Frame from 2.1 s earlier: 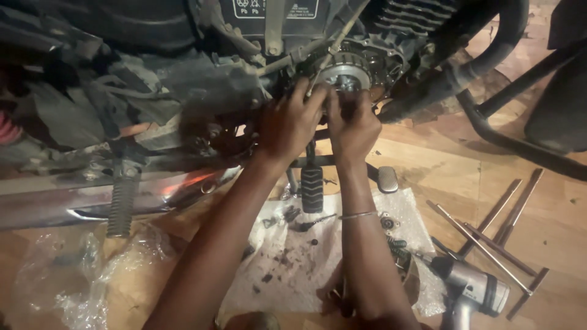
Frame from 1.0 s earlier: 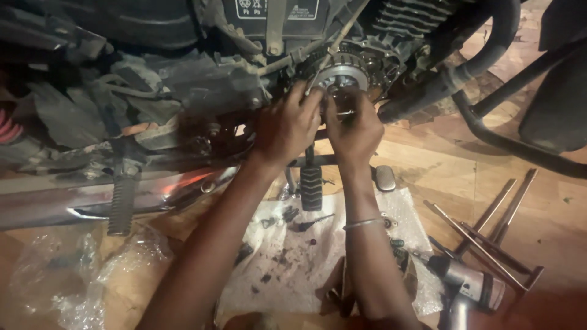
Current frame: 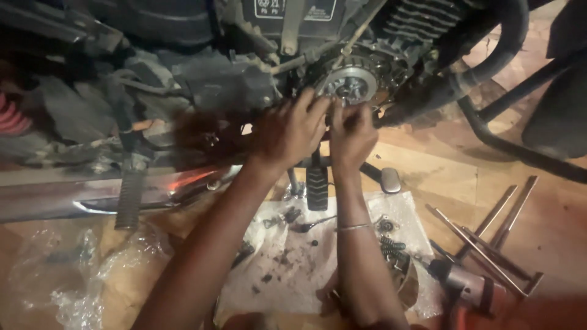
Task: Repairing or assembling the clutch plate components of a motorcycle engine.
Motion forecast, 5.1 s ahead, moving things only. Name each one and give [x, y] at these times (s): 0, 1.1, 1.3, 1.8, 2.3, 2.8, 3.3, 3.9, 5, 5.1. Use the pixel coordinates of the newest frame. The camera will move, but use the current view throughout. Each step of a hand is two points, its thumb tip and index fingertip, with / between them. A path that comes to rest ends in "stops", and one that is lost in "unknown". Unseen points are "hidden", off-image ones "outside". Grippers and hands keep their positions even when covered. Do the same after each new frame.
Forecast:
round silver clutch hub: [349, 88] [353, 85] [352, 85] [352, 86] [355, 87] [353, 84] [337, 84] [337, 84] [353, 87] [354, 88]
left hand: [322, 119]/[325, 99] [318, 115]/[319, 98] [319, 116]/[320, 99] [319, 116]/[320, 99] [319, 117]/[320, 99] [320, 118]/[321, 100] [344, 130]/[342, 117] [351, 297]/[344, 278] [332, 102]/[339, 93] [332, 101]/[337, 95]
right hand: [337, 98]/[346, 105] [343, 93]/[357, 97] [343, 90]/[355, 92] [340, 94]/[351, 100] [344, 93]/[358, 90] [343, 93]/[355, 91] [365, 241]/[363, 233] [356, 259]/[358, 248] [362, 105]/[374, 99] [361, 107]/[374, 99]

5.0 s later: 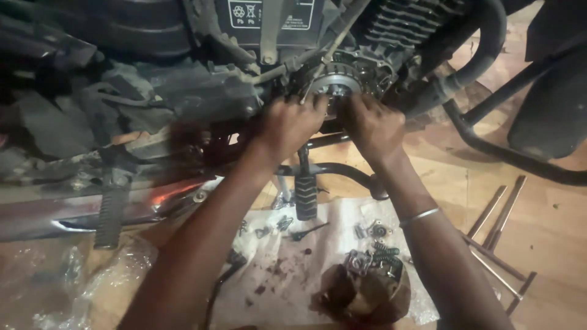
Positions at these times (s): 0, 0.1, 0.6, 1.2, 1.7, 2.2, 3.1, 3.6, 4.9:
silver pneumatic impact wrench: [448, 279] [448, 279] [448, 279] [448, 279] [448, 279] [448, 279] [467, 278] [477, 262] hidden
round silver clutch hub: [334, 93] [335, 94] [333, 95] [333, 93] [339, 93] [336, 93] [321, 82] stops
left hand: [312, 108]/[318, 99] [312, 107]/[316, 101] [313, 103]/[319, 95] [315, 100]/[321, 93] [319, 106]/[325, 97] [314, 109]/[318, 94] [367, 262]/[367, 256] [424, 254]/[427, 241] [367, 225]/[360, 221]
right hand: [342, 111]/[352, 104] [341, 112]/[352, 104] [338, 111]/[353, 103] [333, 111]/[345, 101] [328, 110]/[340, 107] [324, 104]/[342, 100] [451, 318]/[451, 313] [465, 298]/[458, 297] unknown

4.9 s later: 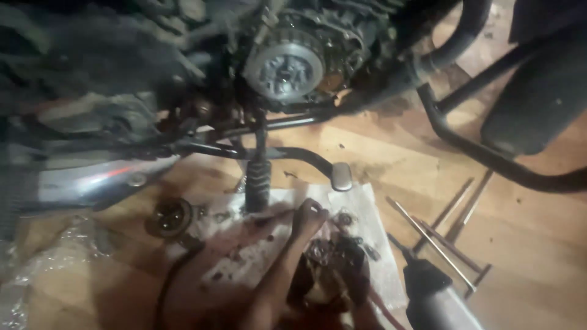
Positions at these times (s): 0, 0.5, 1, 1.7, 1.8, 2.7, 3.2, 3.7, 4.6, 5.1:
silver pneumatic impact wrench: hidden hidden [308, 300] [266, 166] [273, 161] [258, 160] [246, 164] [266, 149] [271, 147] [373, 296]
large steel socket: hidden [325, 209] [299, 159] [262, 87] [263, 84] [277, 81] [269, 82] [272, 74] hidden hidden
yellow air hose: hidden hidden hidden [478, 228] [473, 232] [462, 263] [497, 282] [487, 265] [473, 259] hidden
left hand: [326, 212]/[320, 209] [330, 189]/[329, 202] [321, 189]/[335, 169] [257, 96]/[286, 103] [259, 92]/[287, 99] [268, 90]/[297, 100] [261, 90]/[289, 99] [259, 77]/[287, 86] [261, 67]/[287, 82] [358, 251]/[373, 256]

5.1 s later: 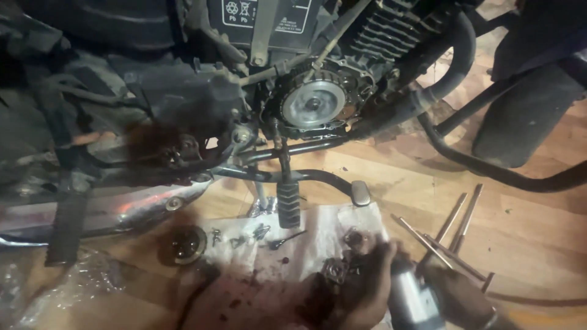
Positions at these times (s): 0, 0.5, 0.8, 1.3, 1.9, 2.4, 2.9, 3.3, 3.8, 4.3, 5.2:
silver pneumatic impact wrench: [413, 298] hidden hidden hidden [461, 288] stops
round silver clutch hub: [314, 104] [314, 104] [320, 101] [319, 92] stops
left hand: [396, 258]/[408, 262] [363, 234]/[355, 226] [299, 117]/[308, 101] [291, 104]/[298, 95] [290, 100]/[295, 94] [291, 100]/[295, 93] [289, 99]/[295, 93] [290, 103]/[298, 90] [299, 102]/[306, 88] stops

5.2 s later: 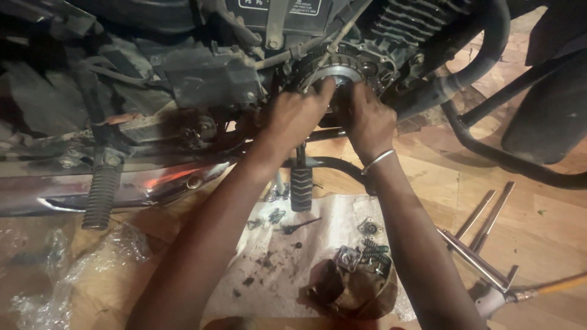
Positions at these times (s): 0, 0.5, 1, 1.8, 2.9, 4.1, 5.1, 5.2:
silver pneumatic impact wrench: [489, 302] [489, 302] [489, 302] [489, 302] [474, 323] [362, 282] outside outside
yellow air hose: [561, 284] [561, 284] [561, 284] [561, 284] outside outside outside outside
left hand: [317, 98]/[323, 81] [316, 93]/[324, 79] [321, 93]/[325, 79] [313, 94]/[315, 86] [427, 308]/[434, 297] [344, 227]/[345, 222] outside outside
right hand: [338, 104]/[354, 89] [336, 101]/[354, 90] [336, 101]/[355, 90] [342, 105]/[351, 95] [462, 301]/[443, 288] [385, 296]/[374, 256] outside outside

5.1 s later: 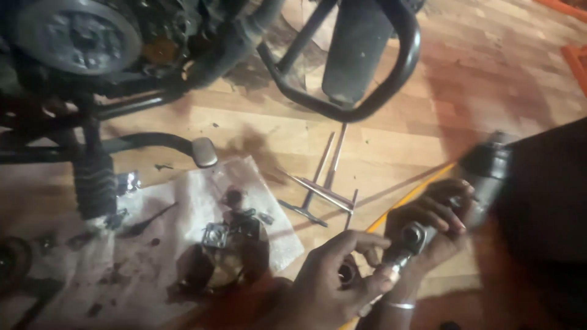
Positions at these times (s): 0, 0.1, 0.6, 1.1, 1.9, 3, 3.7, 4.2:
silver pneumatic impact wrench: [479, 183] [444, 183] [365, 181] [355, 182] [347, 169] [344, 161] [367, 168] hidden
large steel socket: [347, 273] [359, 268] [312, 239] [314, 226] [306, 228] [293, 216] [271, 208] [108, 220]
yellow air hose: [413, 194] [367, 324] [425, 199] [419, 200] [405, 186] [402, 176] [414, 177] hidden
left hand: [386, 279]/[383, 246] [399, 274]/[390, 243] [349, 231]/[342, 207] [348, 226]/[329, 217] [340, 224]/[338, 207] [332, 222]/[335, 200] [285, 195]/[282, 174] [103, 195]/[112, 176]
right hand: [475, 209]/[470, 200] [460, 200]/[456, 193] [368, 186]/[357, 170] [351, 190]/[343, 180] [353, 187]/[342, 170] [354, 178]/[346, 166] [369, 186]/[361, 167] unknown

